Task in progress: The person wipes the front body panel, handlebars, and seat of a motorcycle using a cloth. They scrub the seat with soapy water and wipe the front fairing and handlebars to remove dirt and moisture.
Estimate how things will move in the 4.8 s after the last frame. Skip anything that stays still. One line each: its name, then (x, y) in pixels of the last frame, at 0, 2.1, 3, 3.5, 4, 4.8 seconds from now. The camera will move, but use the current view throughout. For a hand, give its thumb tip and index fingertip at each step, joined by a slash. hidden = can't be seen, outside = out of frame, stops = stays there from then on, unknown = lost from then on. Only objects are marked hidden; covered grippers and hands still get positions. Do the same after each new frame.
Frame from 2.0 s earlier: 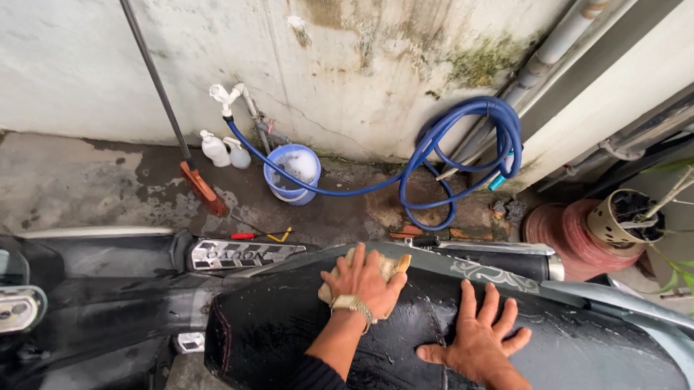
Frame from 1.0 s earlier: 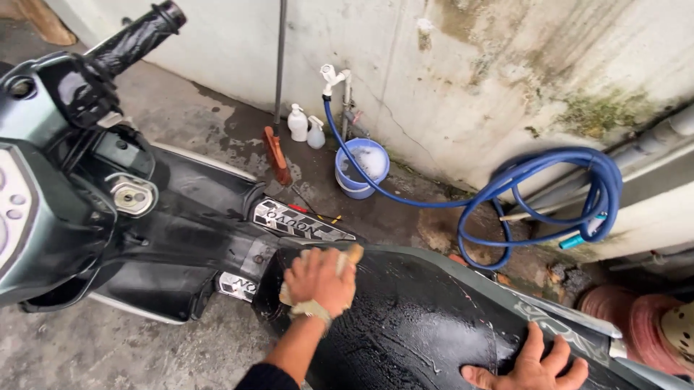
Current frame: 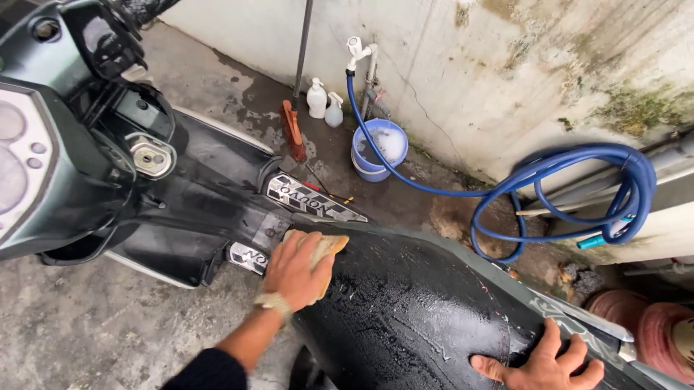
beige cleaning cloth: (319, 260) outside (409, 347) (381, 353) outside (357, 292)
left hand: (323, 256)/(316, 233) outside/(412, 373) (433, 350)/(447, 334) (408, 348)/(375, 323) outside (371, 293)/(388, 282)
right hand: (468, 354)/(551, 325) (480, 358)/(537, 325) (491, 354)/(542, 329) (493, 356)/(542, 325) (496, 358)/(545, 327) unknown

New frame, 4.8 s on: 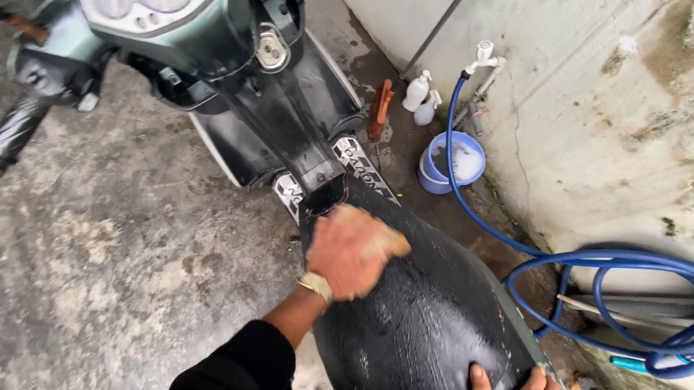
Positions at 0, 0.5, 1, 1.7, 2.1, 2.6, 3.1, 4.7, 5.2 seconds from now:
beige cleaning cloth: (371, 241) (368, 202) (390, 222) (451, 266) (414, 242) (487, 320) outside outside outside
left hand: (383, 248)/(403, 247) (401, 209)/(394, 202) (411, 235)/(415, 223) (477, 295)/(477, 281) (439, 261)/(440, 242) (515, 355)/(520, 327) outside/(561, 362) outside/(510, 343) outside/(511, 384)

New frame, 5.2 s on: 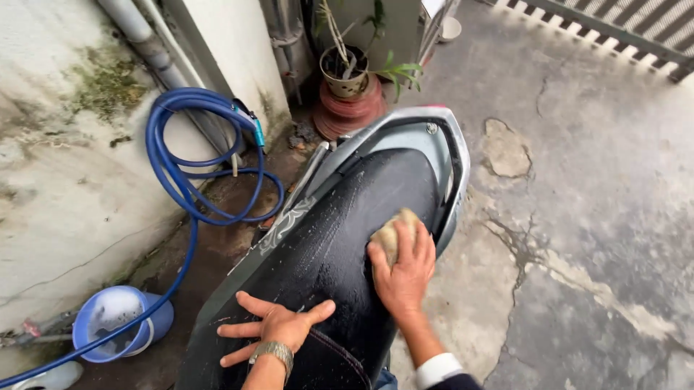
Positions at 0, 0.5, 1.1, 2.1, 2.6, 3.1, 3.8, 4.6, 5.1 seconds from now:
beige cleaning cloth: (395, 239) (382, 314) (388, 339) (357, 202) (313, 221) (378, 196) (374, 196) (365, 199) (322, 277)
left hand: (330, 312)/(279, 278) (340, 320)/(298, 276) (347, 330)/(312, 277) (349, 314)/(318, 261) (352, 306)/(319, 260) (353, 311)/(324, 264) (347, 306)/(319, 250) (319, 295)/(267, 250) (283, 388)/(213, 362)
right hand: (375, 246)/(396, 228) (356, 311)/(378, 294) (362, 314)/(388, 296) (372, 186)/(395, 162) (323, 200)/(341, 171) (357, 197)/(372, 170) (387, 181)/(402, 151) (342, 219)/(341, 184) (320, 288)/(309, 258)

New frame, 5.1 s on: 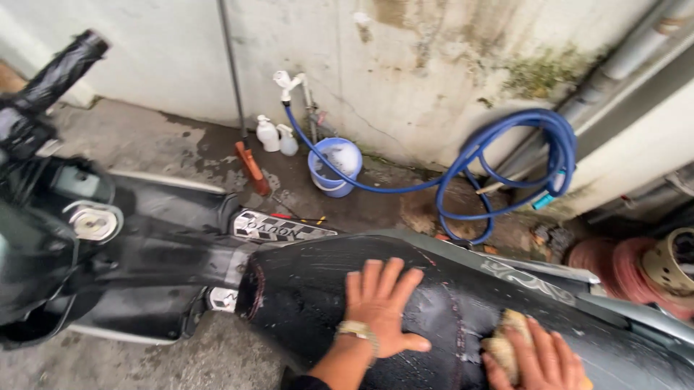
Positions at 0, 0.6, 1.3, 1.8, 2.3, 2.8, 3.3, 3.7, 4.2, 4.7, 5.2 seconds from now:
beige cleaning cloth: (512, 347) (375, 282) (335, 258) (403, 262) (342, 287) (358, 286) (342, 325) (342, 336) (250, 325) outside (333, 363)
left hand: (425, 349)/(411, 269) (304, 278)/(253, 276) (284, 278)/(260, 279) (295, 275)/(258, 279) (292, 275)/(255, 279) (288, 279)/(254, 279) (340, 315)/(311, 313) (359, 325)/(302, 336) (258, 319)/(233, 319) (334, 382)/outside (356, 343)/(311, 342)
right hand: (498, 347)/(526, 325) (351, 279)/(366, 256) (301, 253)/(319, 241) (370, 265)/(382, 247) (323, 310)/(320, 276) (329, 296)/(354, 260) (386, 279)/(391, 259) (384, 274)/(396, 252) (388, 266)/(398, 248) stops

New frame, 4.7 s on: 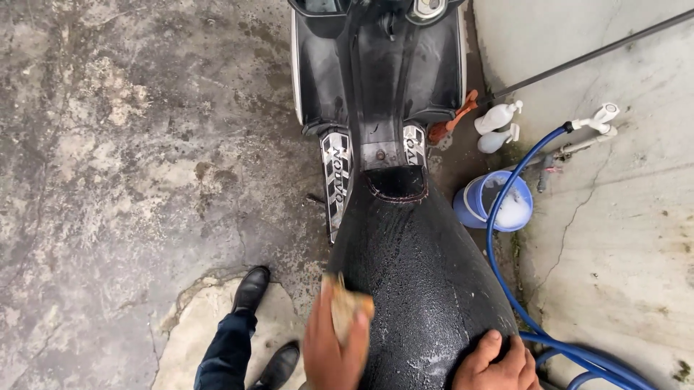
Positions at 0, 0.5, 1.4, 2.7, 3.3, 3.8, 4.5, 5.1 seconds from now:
beige cleaning cloth: (347, 309) (401, 319) (433, 226) (495, 245) (475, 241) (466, 232) (477, 241) outside
left hand: (365, 317)/(330, 283) (434, 340)/(411, 284) (453, 262)/(455, 223) (513, 274)/(510, 270) (504, 295)/(496, 262) (465, 261)/(490, 231) (488, 265)/(487, 253) outside

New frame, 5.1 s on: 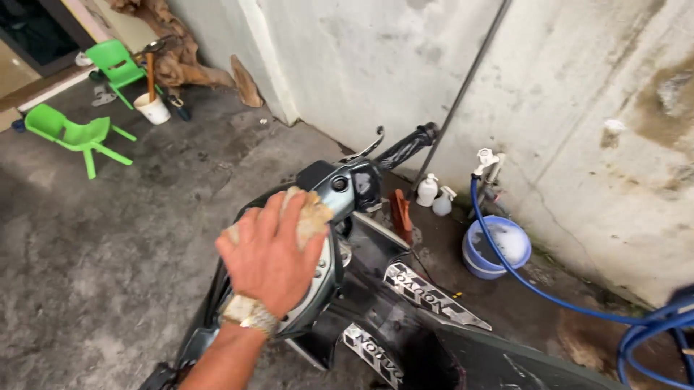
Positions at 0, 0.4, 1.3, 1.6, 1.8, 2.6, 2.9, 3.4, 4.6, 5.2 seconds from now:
beige cleaning cloth: (291, 220) (300, 250) (255, 236) (268, 232) (262, 220) (293, 206) (257, 205) (250, 205) (257, 214) (271, 204)
left hand: (324, 234)/(299, 198) (306, 282)/(324, 227) (235, 278)/(243, 235) (233, 285)/(244, 236) (224, 290)/(242, 243) (225, 306)/(280, 210) (235, 263)/(276, 205) (234, 252)/(283, 212) (278, 194)/(300, 202) (272, 179)/(305, 194)

